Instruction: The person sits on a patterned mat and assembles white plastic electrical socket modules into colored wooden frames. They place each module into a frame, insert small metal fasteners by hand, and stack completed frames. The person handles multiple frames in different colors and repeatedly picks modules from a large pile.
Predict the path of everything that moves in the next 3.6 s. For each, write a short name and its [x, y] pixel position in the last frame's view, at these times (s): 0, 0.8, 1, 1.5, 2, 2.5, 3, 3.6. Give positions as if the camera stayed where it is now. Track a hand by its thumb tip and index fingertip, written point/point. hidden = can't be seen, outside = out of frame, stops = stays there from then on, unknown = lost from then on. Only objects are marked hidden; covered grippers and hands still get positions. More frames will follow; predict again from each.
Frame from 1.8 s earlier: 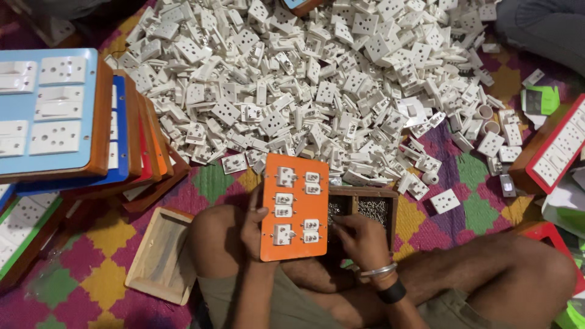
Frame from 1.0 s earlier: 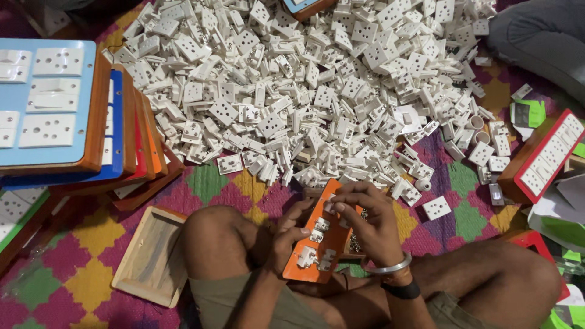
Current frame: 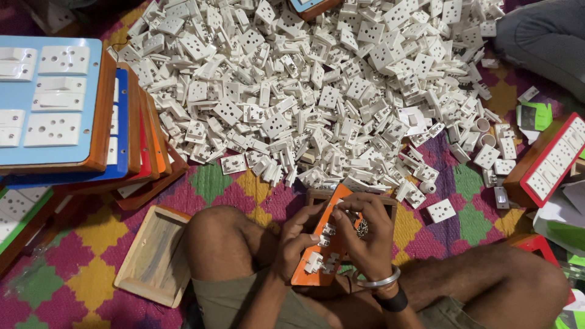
orange faceplate with white sockets: [324, 237] [326, 240] [329, 243] [331, 246] [323, 228] [341, 239] [130, 262] [164, 252]
left hand: [313, 239]/[327, 208] [319, 243]/[332, 210] [318, 246]/[333, 212] [320, 245]/[333, 213] [291, 229]/[316, 207] [314, 249]/[348, 225] [182, 274]/[92, 243] [182, 260]/[146, 210]
right hand: [338, 212]/[343, 205] [350, 203]/[349, 202] [350, 204]/[357, 202] [345, 207]/[358, 209] [367, 212]/[379, 188] [365, 227]/[361, 189] [358, 218]/[359, 190] [327, 231]/[330, 210]

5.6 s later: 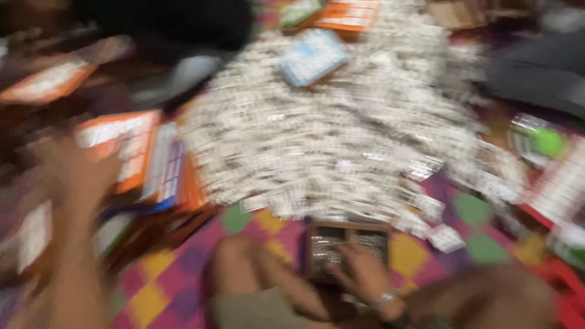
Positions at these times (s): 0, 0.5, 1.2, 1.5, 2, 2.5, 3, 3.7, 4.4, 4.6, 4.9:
orange faceplate with white sockets: [119, 148] [189, 95] stops
shallow wooden box base: [128, 164] [159, 137] [191, 107] [202, 98] stops
stack of switchboards with dark blue top board: [166, 174] [166, 174] [166, 174] [166, 174] [166, 174] [166, 174] [166, 174] [166, 174] [140, 171] [142, 165] [145, 163]
red faceplate with cutouts: hidden [578, 312] hidden hidden hidden [380, 260] [338, 255] [362, 205] hidden hidden hidden
orange-sided wooden box base: hidden [539, 317] [474, 264] [455, 248] [424, 223] [371, 258] [342, 268] hidden hidden hidden hidden
right hand: [330, 265]/[338, 252] [556, 238]/outside outside unknown

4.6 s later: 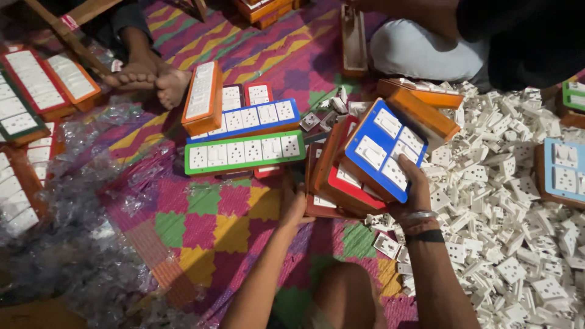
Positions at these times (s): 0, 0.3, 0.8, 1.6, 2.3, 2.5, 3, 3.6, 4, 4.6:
light blue switchboard: [423, 116] [423, 116] [423, 116] [423, 116] [423, 116] [423, 116] [423, 116] [423, 116] [394, 146] [356, 251]
stack of switchboards with dark blue top board: [384, 154] [381, 151] [383, 159] [260, 225] [258, 239] [256, 238] [251, 244] [240, 237] stops
left hand: [301, 164]/[299, 163] [306, 166]/[301, 168] [328, 167]/[329, 172] [220, 251]/[234, 237] [201, 212]/[209, 195] [206, 210]/[214, 194] [200, 216]/[199, 199] [183, 214]/[179, 201] [367, 141]/[354, 133] [319, 232]/[312, 188]
right hand: [402, 155]/[388, 149] [399, 156]/[386, 150] [396, 165]/[385, 156] [271, 229]/[271, 192] [271, 233]/[271, 205] [269, 233]/[269, 202] [259, 217]/[269, 180] [318, 189]/[328, 172] [392, 142]/[410, 162] [383, 241]/[397, 198]

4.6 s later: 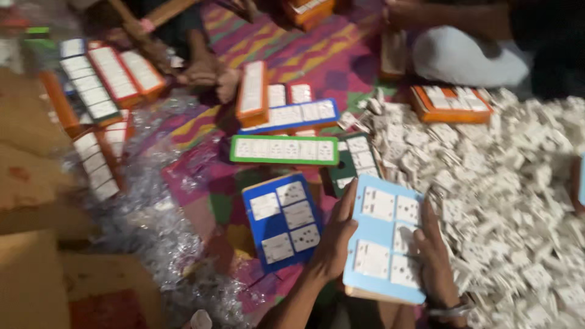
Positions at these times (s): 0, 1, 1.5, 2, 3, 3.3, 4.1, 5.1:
orange faceplate with white sockets: [452, 100] [452, 100] [452, 100] [456, 99] [381, 309] [346, 275] [284, 215] [281, 215]
shallow wooden box base: [452, 112] [452, 112] [452, 112] [454, 109] [379, 310] [346, 276] hidden hidden
light blue switchboard: [388, 239] [284, 224] [279, 221] [278, 202] [278, 202] [278, 202] hidden hidden
dark green switchboard: [355, 163] [355, 163] [355, 163] [355, 163] [355, 163] [355, 163] [355, 163] [362, 177]
left hand: [357, 219]/[352, 181] [249, 217]/[240, 198] [350, 204]/[313, 177] [463, 101]/[484, 76] [336, 264]/[336, 243] [293, 236]/[301, 216] [234, 187]/[241, 173] unknown
right hand: [413, 233]/[428, 196] [303, 202]/[310, 168] [397, 250]/[396, 230] [394, 271]/[389, 253] [439, 328]/[441, 303] [382, 262]/[383, 221] [311, 194]/[310, 166] [343, 194]/[374, 148]

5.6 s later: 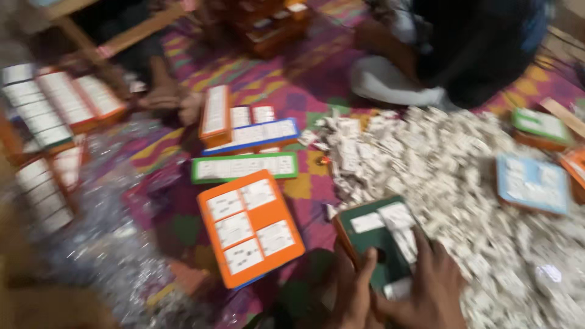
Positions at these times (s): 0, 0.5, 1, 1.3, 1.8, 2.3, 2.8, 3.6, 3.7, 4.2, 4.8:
dark green switchboard: [384, 249] [261, 215] [248, 219] [250, 219] hidden hidden hidden hidden hidden [254, 272] [254, 272]
red faceplate with cutouts: hidden hidden hidden hidden outside outside outside outside outside outside [342, 232]
orange-sided wooden box base: hidden hidden hidden hidden outside outside outside outside outside outside [342, 245]
left hand: [375, 256]/[351, 226] [227, 201]/[208, 170] [216, 217]/[201, 195] [197, 216]/[193, 193] unknown
right hand: [375, 292]/[419, 223] [296, 197]/[296, 162] [279, 205]/[282, 173] [282, 187]/[275, 163] outside/[387, 322] outside outside outside outside [451, 326]/[418, 296] [404, 241]/[386, 212]

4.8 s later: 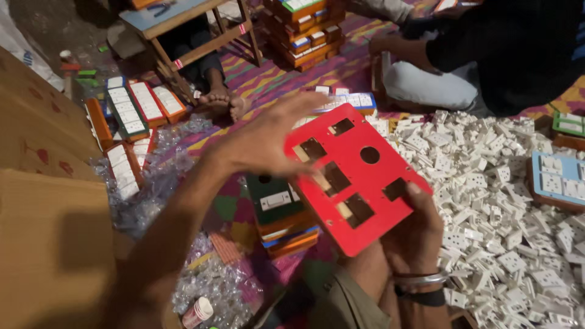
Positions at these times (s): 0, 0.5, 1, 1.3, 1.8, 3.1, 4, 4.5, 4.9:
red faceplate with cutouts: [356, 178] [290, 164] [287, 180] [286, 177] [277, 169] hidden [484, 261] [491, 301] [480, 303]
orange-sided wooden box base: [355, 185] [288, 174] [283, 182] [283, 181] [277, 176] [284, 168] [280, 168] [277, 166] [276, 165]
left hand: [329, 184]/[337, 99] [279, 108]/[280, 113] [269, 131]/[270, 134] [270, 130]/[267, 141] [256, 194]/[234, 125] [282, 217]/[254, 167] [283, 215]/[257, 196] [330, 167]/[312, 124] [326, 173]/[310, 128]
right hand: [412, 191]/[398, 171] [325, 174]/[328, 148] [326, 185]/[321, 162] [321, 181]/[314, 160] [301, 213]/[291, 186] [332, 149]/[320, 124] [508, 300]/[513, 286] [510, 326]/[516, 317] [499, 323]/[506, 319]

